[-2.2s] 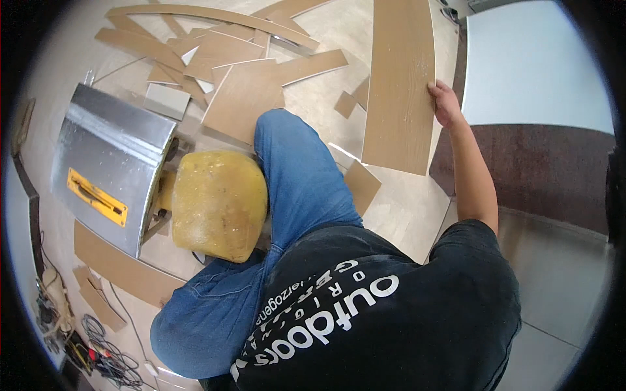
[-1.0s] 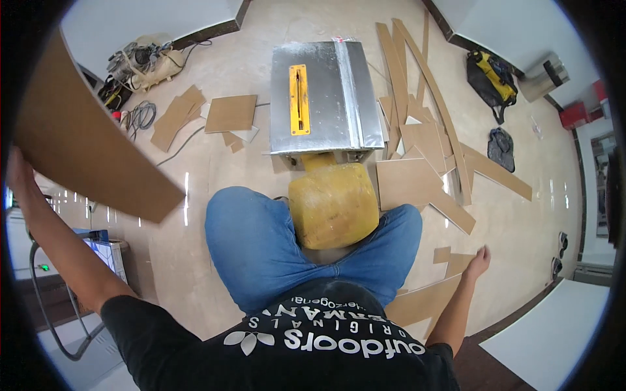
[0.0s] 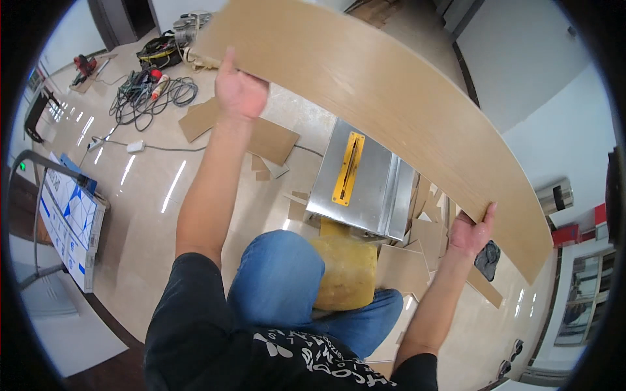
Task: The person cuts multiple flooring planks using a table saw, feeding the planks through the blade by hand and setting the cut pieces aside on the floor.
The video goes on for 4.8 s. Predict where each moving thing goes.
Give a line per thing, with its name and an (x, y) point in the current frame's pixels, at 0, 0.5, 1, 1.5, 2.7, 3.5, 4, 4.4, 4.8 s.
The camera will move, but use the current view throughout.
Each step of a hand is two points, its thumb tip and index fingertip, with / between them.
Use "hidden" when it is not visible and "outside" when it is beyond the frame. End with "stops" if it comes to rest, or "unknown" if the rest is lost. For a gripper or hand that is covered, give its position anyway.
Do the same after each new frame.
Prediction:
long wood-look flooring plank: (401, 103) (407, 138) (398, 142) (396, 142) (399, 147) (396, 144) (397, 146) (394, 145) (392, 145)
left hand: (241, 50)/(257, 39) (302, 104)/(304, 102) (323, 121)/(322, 118) (324, 125)/(323, 123) unknown
right hand: (497, 203)/(493, 189) (475, 185)/(474, 182) (458, 185)/(457, 180) (457, 180)/(456, 177) (458, 183)/(458, 185) stops

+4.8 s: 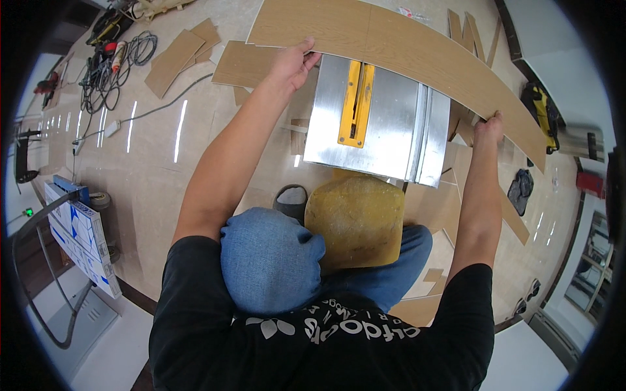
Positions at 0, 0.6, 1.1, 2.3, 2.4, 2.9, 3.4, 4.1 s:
long wood-look flooring plank: (416, 52) (420, 54) (417, 57) (415, 64) (415, 66) (419, 71) (418, 75) (418, 81)
left hand: (311, 38)/(312, 38) (311, 41)/(312, 41) (308, 45)/(310, 44) (306, 54)/(307, 53) (306, 55)/(307, 54) (307, 60)/(306, 57) (306, 66)/(303, 62) (303, 74)/(303, 69)
right hand: (498, 110)/(498, 111) (500, 113)/(499, 114) (498, 114)/(499, 115) (498, 120)/(498, 121) (499, 121)/(498, 123) (500, 125)/(499, 126) (499, 130)/(498, 130) (499, 136)/(497, 137)

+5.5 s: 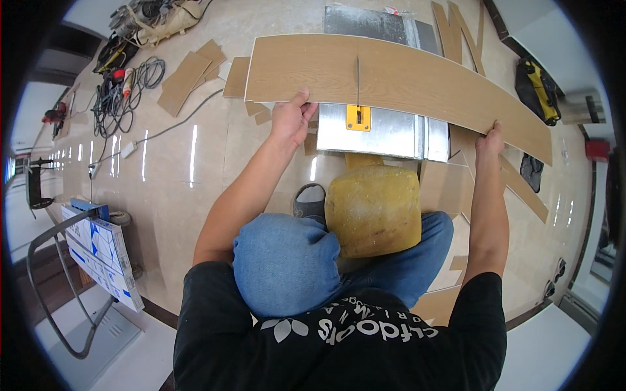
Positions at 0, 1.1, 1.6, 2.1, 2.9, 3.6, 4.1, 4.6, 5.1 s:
long wood-look flooring plank: (416, 82) (413, 89) (416, 93) (417, 97) (420, 101) (455, 108) (456, 115) (464, 144) (492, 128)
short wood-look plank offcut: hidden hidden hidden hidden hidden (303, 89) (304, 90) (255, 80) (245, 77)
left hand: (305, 88)/(302, 84) (305, 101)/(304, 95) (305, 105)/(302, 99) (303, 108)/(304, 103) (304, 111)/(306, 106) (304, 115)/(306, 110) (305, 117)/(302, 109) (245, 103)/(251, 99) outside
right hand: (498, 119)/(498, 120) (499, 128)/(499, 128) (499, 131)/(499, 131) (500, 135)/(499, 134) (500, 137)/(501, 136) (501, 139)/(500, 137) (502, 142)/(502, 139) (508, 165)/(506, 159) (564, 166)/(558, 149)

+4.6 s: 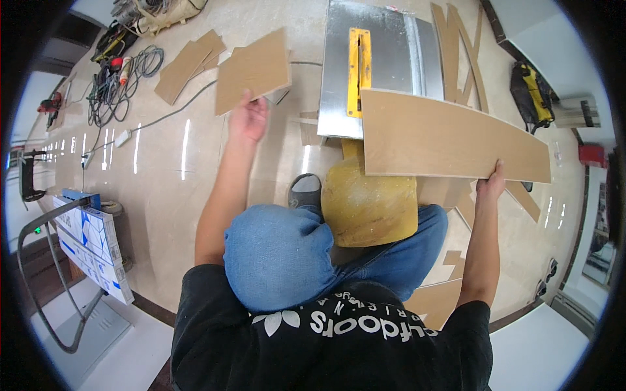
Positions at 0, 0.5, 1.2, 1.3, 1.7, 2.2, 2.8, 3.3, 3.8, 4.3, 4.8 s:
long wood-look flooring plank: (458, 139) (486, 121) (197, 59) (169, 64) (149, 45) outside outside (313, 22) (369, 23) (255, 209) (326, 38)
notched wood-look flooring plank: (434, 301) (434, 301) (434, 301) (434, 301) (428, 304) (421, 307) (422, 300) (455, 296) (560, 196) (407, 71) (321, 22)
left hand: (245, 91)/(251, 87) outside (146, 112)/(149, 124) (139, 146)/(143, 157) (141, 139)/(149, 139) (201, 31)/(192, 35) (219, 25)/(220, 34) (228, 56)/(224, 71) outside (343, 38)/(341, 44) (268, 67)/(272, 69)
right hand: (500, 159)/(498, 154) (556, 157)/(550, 142) outside outside/(404, 7) (447, 40)/(440, 39) (413, 303)/(412, 308) (418, 309)/(416, 309) (459, 298)/(456, 302) (584, 195)/(576, 176) (452, 165)/(438, 155) (407, 299)/(405, 309)

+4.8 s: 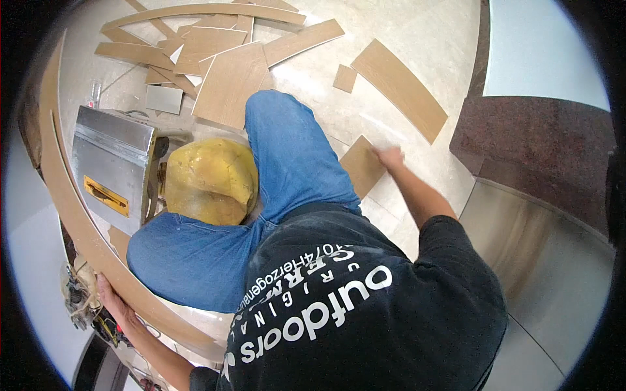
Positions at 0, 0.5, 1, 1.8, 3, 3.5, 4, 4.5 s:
long wood-look flooring plank: (83, 230) (68, 187) (113, 253) (44, 98) (86, 270) (95, 234) (28, 183) (32, 229)
notched wood-look flooring plank: (78, 220) (89, 226) (126, 253) (75, 152) (113, 294) (127, 251) (86, 214) (75, 293)
small square wood-look plank piece: (362, 166) (355, 150) (340, 133) (123, 248) hidden (138, 274) (130, 267) (128, 325)
narrow medium wood-look plank piece: (403, 88) (403, 88) (403, 88) (403, 88) (398, 105) (356, 115) (366, 95) (367, 49)
left hand: (100, 275)/(104, 264) (95, 272)/(98, 264) (101, 276)/(106, 272) (93, 275)/(101, 264) (122, 302)/(133, 302) (115, 277)/(125, 266) (108, 263)/(121, 253) (112, 295)/(133, 284)
right hand: (372, 146)/(389, 149) (362, 153)/(387, 142) (348, 125)/(357, 122) (60, 252)/(51, 229) (395, 103)/(410, 90) (357, 134)/(373, 128) (367, 132)/(372, 136) (366, 97)/(378, 90)

